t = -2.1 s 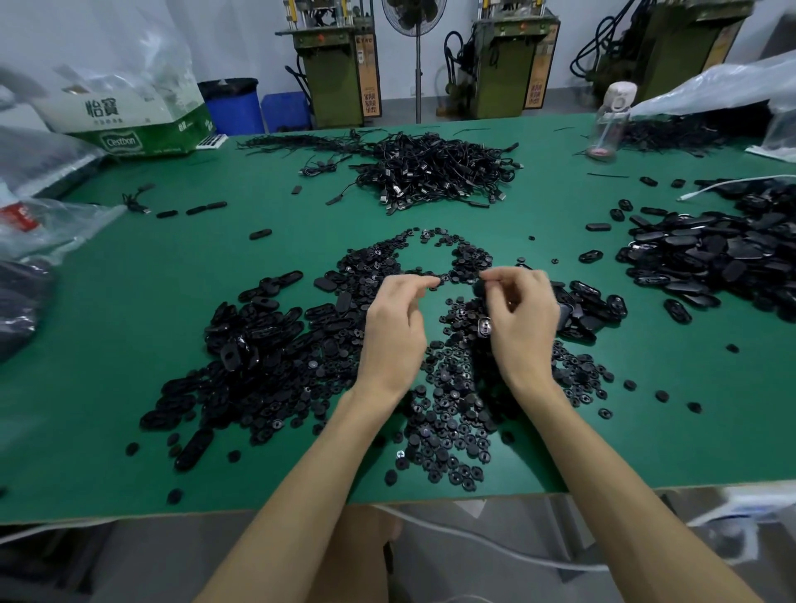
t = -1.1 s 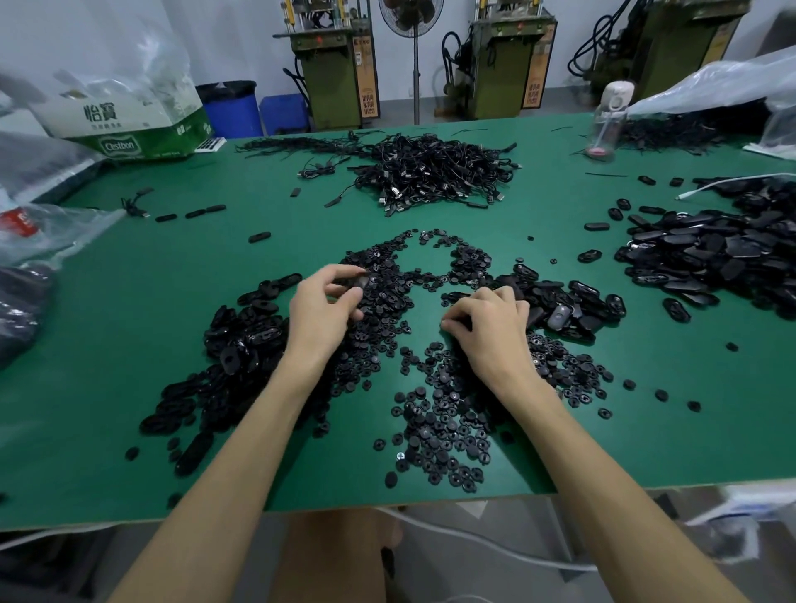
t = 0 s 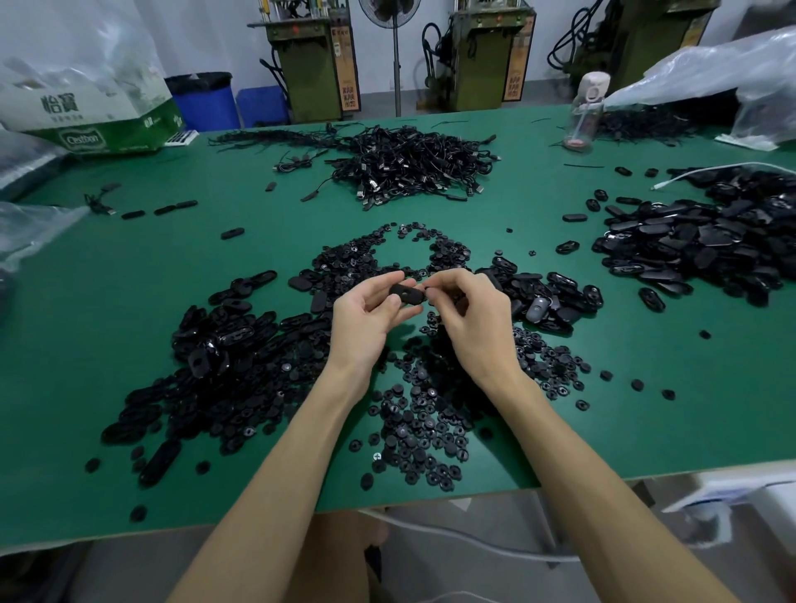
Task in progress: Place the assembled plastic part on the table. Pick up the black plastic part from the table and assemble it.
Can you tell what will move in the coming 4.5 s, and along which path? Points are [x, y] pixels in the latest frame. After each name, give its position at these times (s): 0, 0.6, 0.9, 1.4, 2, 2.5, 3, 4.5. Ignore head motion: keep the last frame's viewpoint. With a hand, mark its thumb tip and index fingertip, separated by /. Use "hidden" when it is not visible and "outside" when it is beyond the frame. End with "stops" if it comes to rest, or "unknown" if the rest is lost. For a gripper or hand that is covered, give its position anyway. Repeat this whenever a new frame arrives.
left hand: [395, 301]/[399, 279] [385, 288]/[397, 271] [393, 291]/[394, 277] [402, 305]/[402, 275] [418, 308]/[418, 289] [414, 305]/[416, 288] [399, 296]/[397, 287] [410, 300]/[408, 290]
right hand: [432, 290]/[426, 285] [428, 294]/[423, 289] [431, 296]/[428, 285] [433, 293]/[430, 284] [432, 297]/[426, 293] [427, 297]/[426, 295] [424, 296]/[411, 274] [428, 295]/[418, 282]

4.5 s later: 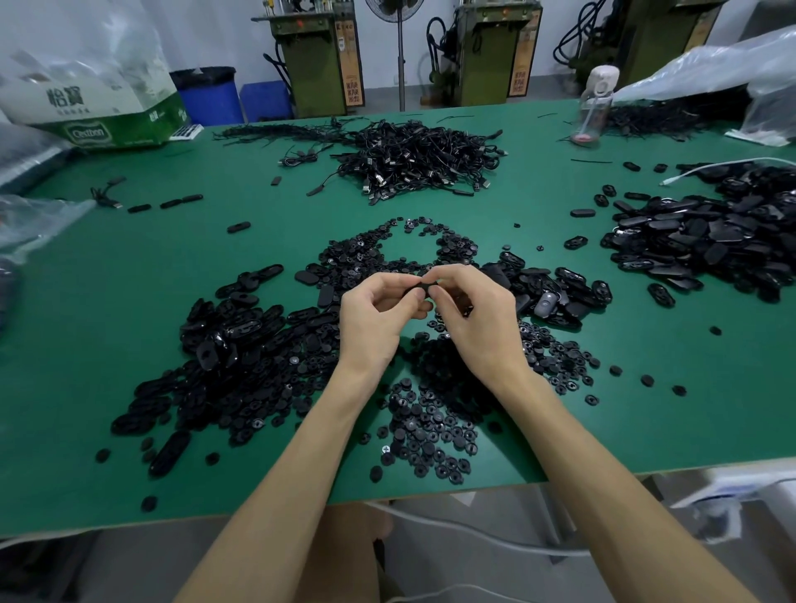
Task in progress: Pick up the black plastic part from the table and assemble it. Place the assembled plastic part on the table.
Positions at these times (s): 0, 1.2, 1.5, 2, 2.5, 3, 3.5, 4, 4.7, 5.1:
black oval plastic part: [424, 287] [462, 290] hidden hidden hidden hidden hidden hidden hidden hidden
black oval plastic part: hidden hidden [347, 278] [406, 282] [418, 283] [423, 281] [424, 284] [411, 282] [414, 286] [424, 286]
left hand: [418, 294]/[417, 284] [294, 302]/[285, 305] [341, 284]/[346, 274] [410, 282]/[418, 286] [412, 294]/[418, 278] [420, 296]/[420, 283] [424, 296]/[423, 283] [405, 293]/[416, 265] [412, 288]/[412, 288] [421, 297]/[419, 290]
right hand: [437, 289]/[427, 276] [449, 286]/[453, 275] [431, 302]/[438, 301] [444, 285]/[439, 289] [439, 289]/[437, 279] [437, 291]/[437, 286] [439, 290]/[437, 286] [430, 296]/[430, 293] [433, 291]/[433, 289] [434, 289]/[438, 289]

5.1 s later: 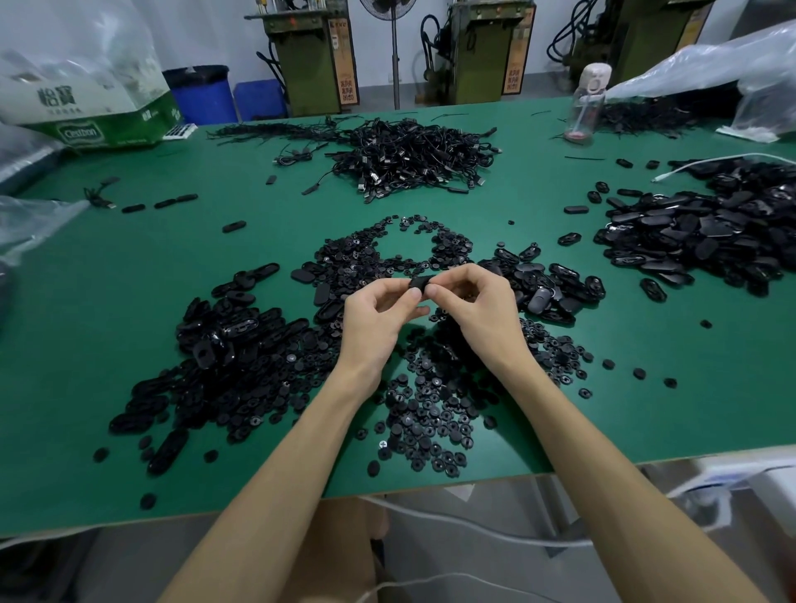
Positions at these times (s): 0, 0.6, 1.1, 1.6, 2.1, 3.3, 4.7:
black oval plastic part: hidden hidden hidden hidden hidden [317, 293] [406, 289]
left hand: [416, 294]/[415, 287] [405, 291]/[417, 287] [414, 296]/[425, 293] [412, 305]/[420, 303] [413, 296]/[418, 293] [310, 288]/[308, 290] [413, 301]/[432, 283]
right hand: [430, 286]/[433, 286] [429, 296]/[413, 289] [433, 290]/[429, 281] [426, 297]/[424, 291] [431, 290]/[430, 280] [434, 297]/[440, 298] [438, 287]/[432, 282]

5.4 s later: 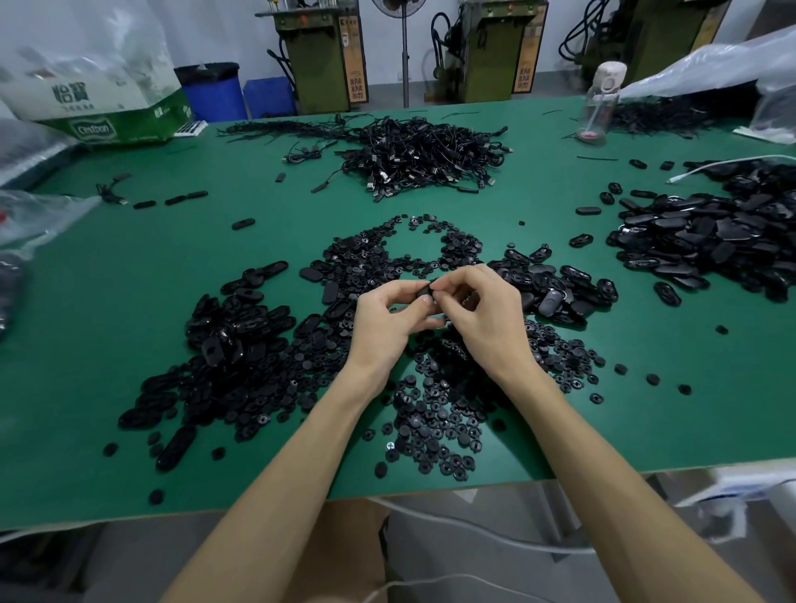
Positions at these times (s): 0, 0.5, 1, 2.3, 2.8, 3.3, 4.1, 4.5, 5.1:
black oval plastic part: hidden hidden hidden hidden hidden hidden hidden [361, 288] [409, 287]
left hand: [430, 299]/[432, 289] [425, 302]/[432, 287] [423, 304]/[432, 284] [417, 303]/[427, 290] [421, 298]/[423, 286] [420, 288]/[429, 274] [233, 313]/[243, 307] [361, 282]/[369, 267] [406, 283]/[419, 281]
right hand: [442, 295]/[437, 289] [443, 294]/[443, 285] [441, 296]/[440, 290] [436, 297]/[431, 291] [437, 292]/[434, 284] [452, 282]/[442, 276] [444, 299]/[453, 283] [452, 291]/[453, 293] [444, 285]/[441, 280]

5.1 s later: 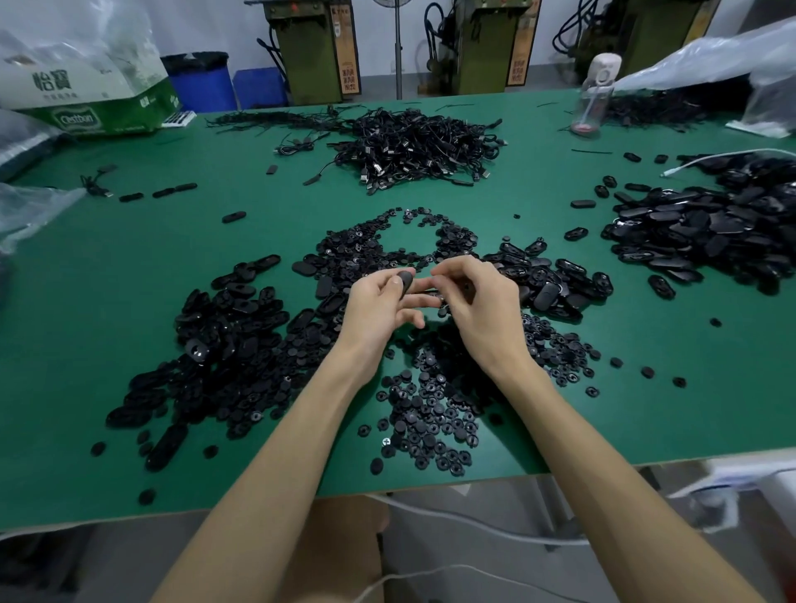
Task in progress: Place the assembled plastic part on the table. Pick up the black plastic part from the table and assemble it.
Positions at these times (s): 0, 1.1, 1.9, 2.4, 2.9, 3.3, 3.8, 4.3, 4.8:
black oval plastic part: [404, 281] [411, 280] [426, 284] [425, 282] [423, 284] [423, 286] [418, 288] [416, 288] [425, 288]
left hand: [401, 277]/[414, 275] [393, 289]/[405, 268] [418, 296]/[425, 279] [416, 291]/[415, 281] [418, 292]/[415, 282] [417, 293]/[418, 281] [414, 295]/[418, 283] [413, 294]/[416, 283] [417, 289]/[418, 279]
right hand: [440, 279]/[437, 274] [442, 280]/[437, 275] [435, 288]/[436, 285] [437, 281]/[424, 268] [437, 284]/[430, 271] [436, 286]/[427, 274] [431, 290]/[425, 280] [427, 292]/[423, 281] [436, 285]/[424, 277]

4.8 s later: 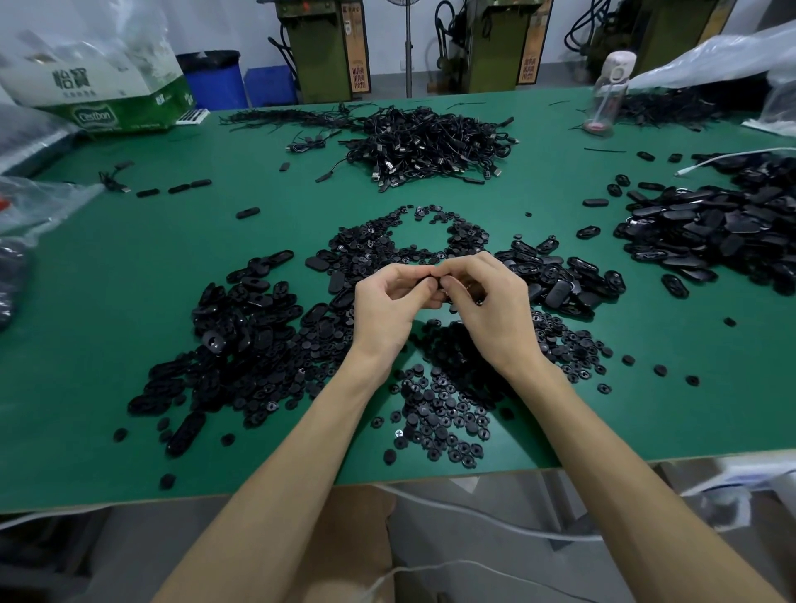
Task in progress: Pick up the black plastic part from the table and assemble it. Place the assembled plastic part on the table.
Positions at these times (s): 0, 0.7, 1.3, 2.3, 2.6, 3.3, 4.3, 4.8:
left hand: [430, 284]/[430, 275] [258, 295]/[275, 275] [264, 291]/[248, 286] [419, 280]/[424, 261] [423, 283]/[427, 263] [427, 283]/[423, 254] [424, 282]/[423, 264] [438, 285]/[436, 270]
right hand: [448, 281]/[437, 273] [514, 272]/[536, 232] [408, 312]/[396, 296] [456, 280]/[444, 274] [453, 283]/[444, 269] [458, 273]/[445, 270] [454, 279]/[453, 273] [451, 281]/[450, 278]

